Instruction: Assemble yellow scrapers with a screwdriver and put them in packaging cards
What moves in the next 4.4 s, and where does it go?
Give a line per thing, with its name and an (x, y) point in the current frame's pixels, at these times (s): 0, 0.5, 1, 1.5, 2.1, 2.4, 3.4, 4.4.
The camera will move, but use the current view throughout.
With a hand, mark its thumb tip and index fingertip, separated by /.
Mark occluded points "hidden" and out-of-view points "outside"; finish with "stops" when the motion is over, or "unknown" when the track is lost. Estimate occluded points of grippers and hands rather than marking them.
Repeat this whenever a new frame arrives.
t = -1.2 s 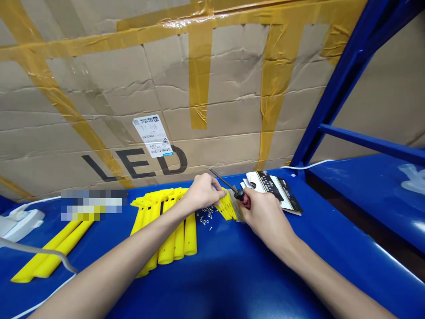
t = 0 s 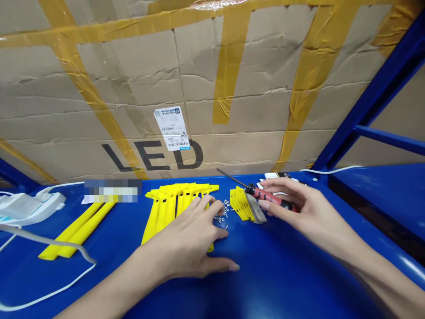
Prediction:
red and black screwdriver: (262, 195) (270, 187) (265, 209) (277, 202) (285, 199) (288, 197) (238, 211) (133, 200)
yellow scraper: (88, 228) (88, 228) (88, 228) (88, 228) (88, 228) (88, 228) (88, 228) (102, 236)
black and white packaging card: (120, 191) (120, 191) (120, 191) (120, 191) (120, 191) (120, 191) (120, 191) (123, 203)
left hand: (238, 270)/(229, 240) (233, 239)/(221, 214) (208, 239)/(203, 203) (222, 244)/(217, 212) (228, 220)/(220, 206) (232, 207)/(231, 207) (176, 207)/(179, 207) (113, 228)/(109, 221)
right hand: (259, 202)/(258, 186) (278, 184)/(278, 177) (264, 199)/(267, 198) (281, 190)/(285, 188) (287, 188)/(290, 187) (290, 188)/(295, 187) (234, 208)/(229, 193) (114, 201)/(133, 200)

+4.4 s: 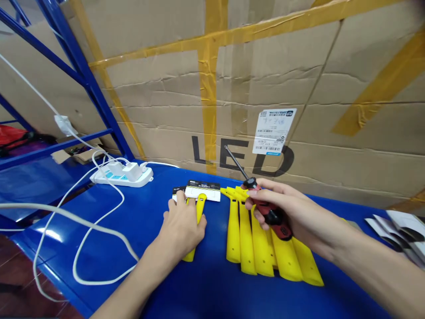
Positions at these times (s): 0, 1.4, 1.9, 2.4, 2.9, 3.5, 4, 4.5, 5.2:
red and black screwdriver: (260, 198) outside hidden outside outside outside outside outside outside
yellow scraper: (197, 217) outside outside outside outside (350, 251) (343, 248) (344, 258) (370, 267)
black and white packaging card: (203, 191) (417, 238) outside outside outside stops
left hand: (202, 212)/(193, 204) outside outside outside outside (387, 240)/(339, 210) (383, 238)/(329, 206) (379, 232)/(321, 201) (401, 236)/(341, 202)
right hand: (242, 194)/(253, 197) outside outside outside outside outside outside outside outside

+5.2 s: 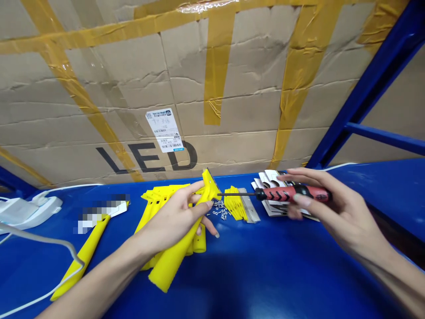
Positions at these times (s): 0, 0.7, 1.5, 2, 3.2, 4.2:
red and black screwdriver: (276, 194) (277, 192) (278, 197) (278, 202) (290, 200) (281, 196)
yellow scraper: (189, 230) (186, 228) (187, 238) (186, 237) (190, 242) (184, 240)
left hand: (218, 198)/(211, 181) (215, 199)/(199, 176) (216, 208)/(203, 186) (214, 211)/(205, 187) (221, 213)/(215, 191) (218, 214)/(208, 190)
right hand: (293, 190)/(285, 175) (295, 190)/(296, 168) (297, 193)/(292, 175) (293, 196)/(289, 183) (297, 189)/(301, 190) (299, 200)/(292, 175)

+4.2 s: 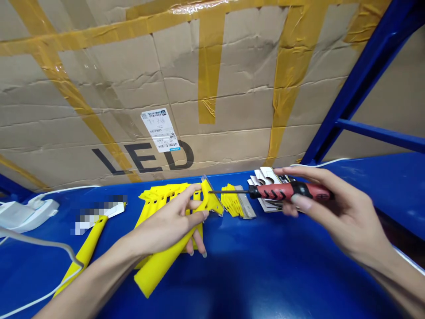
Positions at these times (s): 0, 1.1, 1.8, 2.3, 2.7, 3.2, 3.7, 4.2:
red and black screwdriver: (274, 191) (279, 191) (277, 191) (280, 193) (281, 194) (278, 194) (294, 174) (252, 192)
yellow scraper: (181, 237) (184, 241) (183, 240) (185, 241) (185, 242) (188, 234) (191, 203) (193, 199)
yellow clamp plate: hidden hidden hidden hidden hidden hidden (216, 181) (215, 192)
metal scraper blade: hidden hidden hidden hidden hidden hidden (221, 179) (221, 192)
left hand: (214, 210)/(204, 188) (216, 213)/(206, 189) (215, 212)/(207, 189) (214, 213)/(207, 191) (217, 216)/(210, 194) (217, 213)/(212, 194) (202, 202)/(214, 187) (195, 205)/(206, 196)
right hand: (289, 195)/(283, 171) (294, 197)/(296, 170) (292, 192)/(295, 177) (292, 200)/(308, 174) (294, 193)/(312, 169) (289, 196)/(296, 176) (311, 167)/(325, 168) (248, 207)/(240, 197)

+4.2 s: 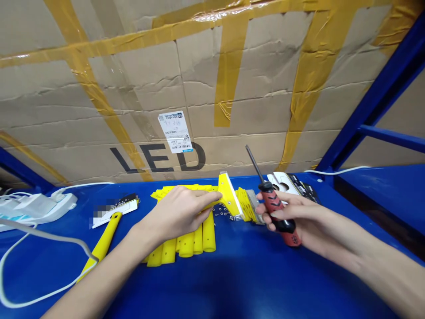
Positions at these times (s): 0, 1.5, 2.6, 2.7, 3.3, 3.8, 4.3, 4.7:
red and black screwdriver: (270, 197) (264, 193) (264, 192) (262, 194) (258, 196) (257, 195) (268, 187) (262, 210)
yellow scraper: (206, 200) (171, 221) (176, 198) stops
yellow clamp plate: (228, 195) (249, 200) (251, 209) (251, 209) (248, 204) stops
metal scraper blade: (234, 195) (253, 225) (274, 212) (271, 211) (257, 209) stops
left hand: (208, 207)/(218, 199) (184, 195)/(185, 181) (254, 196)/(253, 192) (251, 195)/(250, 192) (226, 223)/(220, 208) (217, 257)/(219, 215) (210, 251)/(213, 222) (210, 251)/(211, 218)
right hand: (266, 212)/(256, 201) (244, 198)/(261, 210) (266, 203)/(271, 205) (266, 204)/(268, 206) (257, 205)/(261, 209) (251, 206)/(255, 206) (267, 188)/(269, 180) (260, 196)/(264, 191)

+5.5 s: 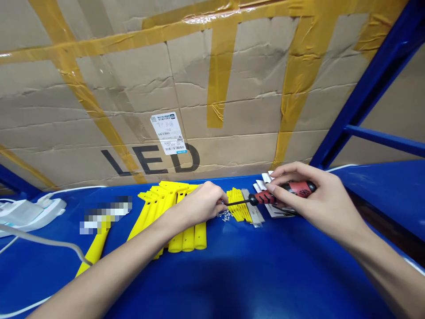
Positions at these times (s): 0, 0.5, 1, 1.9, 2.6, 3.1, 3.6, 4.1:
red and black screwdriver: (272, 196) (273, 188) (178, 211) (210, 176) (236, 163) (231, 168) (238, 167) (236, 163)
yellow scraper: (95, 248) (95, 248) (59, 249) (91, 201) (156, 198) (166, 202) (174, 201) (169, 203)
black and white packaging card: (106, 214) (106, 214) (89, 221) (165, 177) (216, 173) (215, 178) (218, 182) (220, 186)
left hand: (224, 206)/(227, 208) (210, 199)/(213, 204) (131, 206)/(134, 202) (148, 198)/(153, 192) (207, 199)/(205, 168) (209, 211)/(198, 153) (211, 205)/(195, 160) (205, 199)/(198, 162)
right hand: (269, 184)/(273, 178) (276, 175)/(280, 174) (166, 214)/(172, 208) (189, 172)/(198, 186) (226, 185)/(241, 180) (221, 192)/(225, 182) (232, 185)/(238, 185) (227, 181)/(234, 178)

